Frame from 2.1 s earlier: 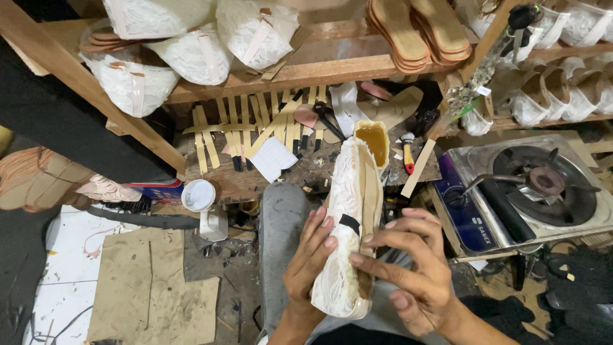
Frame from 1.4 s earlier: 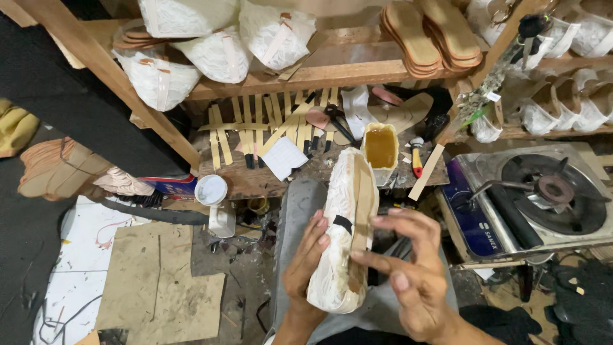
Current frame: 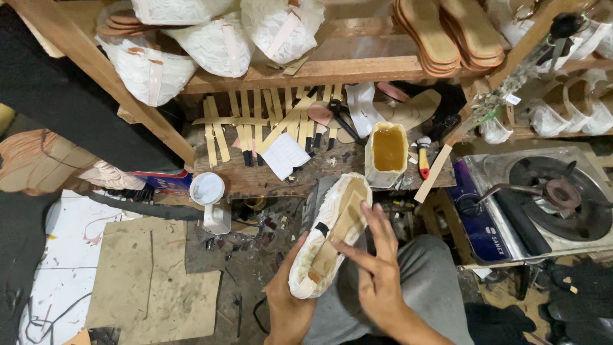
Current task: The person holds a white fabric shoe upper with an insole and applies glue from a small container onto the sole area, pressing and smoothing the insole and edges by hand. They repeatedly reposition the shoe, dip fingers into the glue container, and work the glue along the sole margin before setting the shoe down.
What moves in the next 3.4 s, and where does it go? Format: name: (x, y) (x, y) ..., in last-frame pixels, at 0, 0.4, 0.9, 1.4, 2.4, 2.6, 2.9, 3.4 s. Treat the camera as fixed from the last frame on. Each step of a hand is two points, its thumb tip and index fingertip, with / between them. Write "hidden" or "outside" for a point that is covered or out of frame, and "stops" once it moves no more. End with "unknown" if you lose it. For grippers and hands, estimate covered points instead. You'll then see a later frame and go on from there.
white lace shoe on a last: (330, 236) (330, 237) (329, 236) (330, 237) (328, 237) (328, 236) (327, 236) (198, 138)
left hand: (313, 276)/(303, 236) (317, 277)/(303, 238) (315, 276)/(301, 238) (318, 276)/(302, 239) (317, 277)/(301, 239) (316, 276)/(301, 239) (318, 274)/(300, 241) (223, 207)/(174, 190)
right hand: (366, 257)/(337, 241) (388, 214)/(356, 193) (386, 203)/(359, 184) (381, 224)/(363, 215) (389, 213)/(360, 198) (385, 221)/(359, 208) (384, 222)/(348, 209) (459, 225)/(452, 195)

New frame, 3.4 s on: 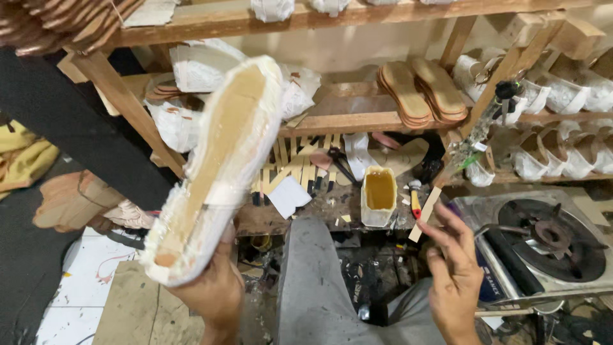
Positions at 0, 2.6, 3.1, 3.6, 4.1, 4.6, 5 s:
white lace shoe on a last: (216, 172) hidden outside outside outside outside hidden
white lace shoe on a last: (273, 10) (273, 10) (272, 3) outside (349, 282) (326, 275) (295, 268)
right hand: (433, 249)/(423, 222) (415, 280)/(415, 254) (408, 282)/(409, 256) (420, 286)/(424, 258) (394, 292)/(429, 221) (366, 292)/(381, 207) (399, 215)/(384, 191)

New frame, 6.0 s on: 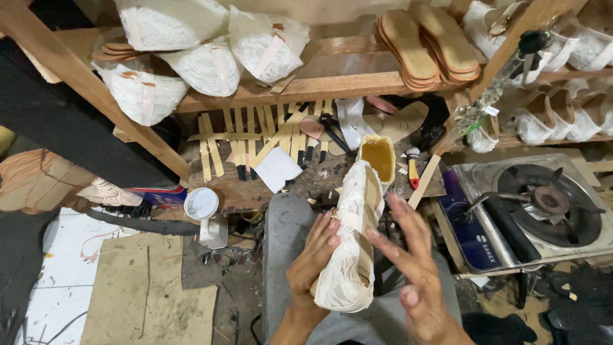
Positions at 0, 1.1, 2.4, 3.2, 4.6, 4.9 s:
white lace shoe on a last: (351, 238) (353, 244) (347, 247) (347, 250) (339, 239) (340, 241)
left hand: (358, 268)/(339, 236) (354, 274)/(345, 249) (352, 278)/(341, 250) (349, 280)/(341, 253) (340, 263)/(327, 235) (344, 267)/(331, 238)
right hand: (410, 282)/(371, 231) (426, 303)/(375, 254) (419, 316)/(364, 283) (403, 292)/(366, 274) (394, 283)/(356, 246) (413, 291)/(361, 261)

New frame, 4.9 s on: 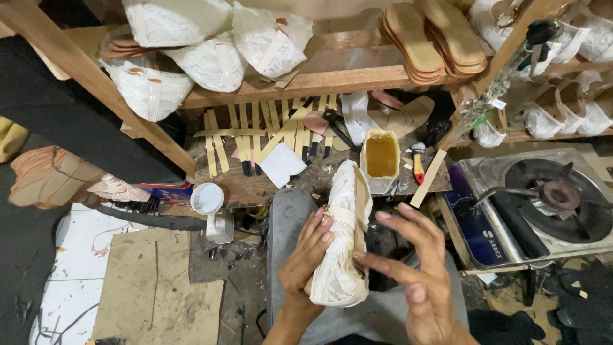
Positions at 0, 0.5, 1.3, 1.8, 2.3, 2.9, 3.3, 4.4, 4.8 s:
white lace shoe on a last: (344, 236) (348, 240) (349, 246) (355, 249) (357, 257) (363, 266) (364, 271) (367, 279) (364, 283)
left hand: (347, 260)/(334, 231) (350, 265)/(338, 234) (355, 268)/(342, 233) (360, 272)/(346, 232) (362, 279)/(352, 235) (364, 289)/(359, 238) (362, 294)/(356, 245) (360, 303)/(347, 261) (357, 288)/(351, 254)
right hand: (414, 283)/(363, 254) (423, 275)/(370, 253) (425, 282)/(365, 258) (418, 287)/(364, 265) (415, 287)/(367, 260) (408, 295)/(367, 263) (401, 297)/(367, 263) (400, 297)/(370, 263) (385, 279)/(366, 247)

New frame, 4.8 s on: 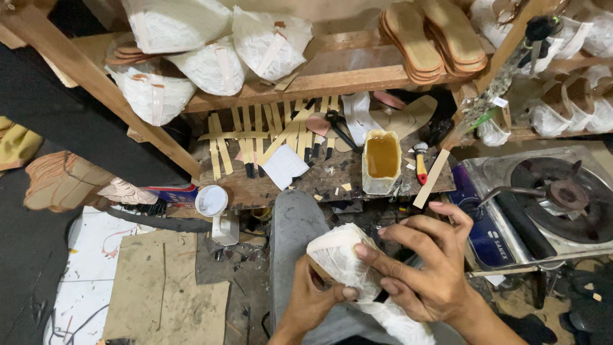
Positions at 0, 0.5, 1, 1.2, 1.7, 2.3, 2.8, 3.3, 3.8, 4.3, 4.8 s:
white lace shoe on a last: (364, 283) (353, 282) (355, 284) (354, 283) (348, 280) (344, 285) (337, 280) (333, 267) (343, 268) (343, 272) (345, 276)
left hand: (356, 288)/(351, 254) (328, 268)/(322, 235) (330, 270)/(323, 236) (330, 269)/(331, 236) (317, 266)/(330, 230) (314, 280)/(334, 237) (301, 261)/(318, 236) (300, 245)/(320, 228) (320, 250)/(316, 224) (323, 259)/(315, 225) (324, 261)/(321, 227)
right hand: (381, 278)/(362, 246) (385, 263)/(362, 235) (388, 265)/(365, 236) (381, 268)/(363, 239) (382, 272)/(362, 244) (389, 276)/(365, 247) (384, 268)/(362, 249) (397, 179)/(381, 165) (397, 246)/(375, 209) (399, 270)/(365, 217) (394, 265)/(360, 222)

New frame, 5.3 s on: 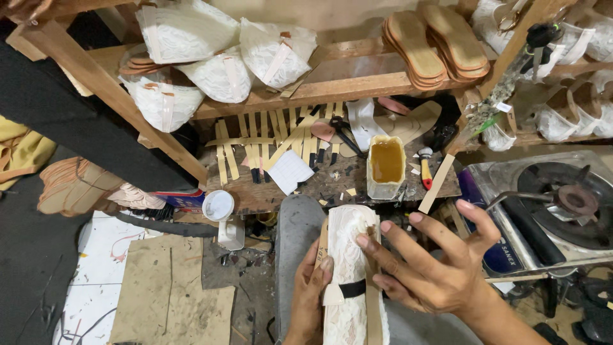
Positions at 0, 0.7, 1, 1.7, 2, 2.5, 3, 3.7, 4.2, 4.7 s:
white lace shoe on a last: (352, 280) (352, 282) (352, 282) (353, 279) (352, 274) (352, 273) (339, 262) (344, 259) stops
left hand: (328, 259)/(332, 233) (331, 263)/(332, 234) (332, 265)/(332, 235) (335, 261)/(336, 233) (332, 254)/(336, 228) (329, 250)/(335, 225) (313, 229)/(342, 227) (322, 229)/(336, 210) (318, 235)/(324, 214) (319, 238)/(328, 217)
right hand: (379, 267)/(365, 237) (387, 266)/(370, 237) (391, 261)/(373, 235) (391, 246)/(375, 225) (389, 241)/(371, 220) (385, 234)/(364, 216) (400, 177)/(385, 158) (403, 202)/(390, 189) (375, 235)/(356, 202) (369, 231)/(352, 200)

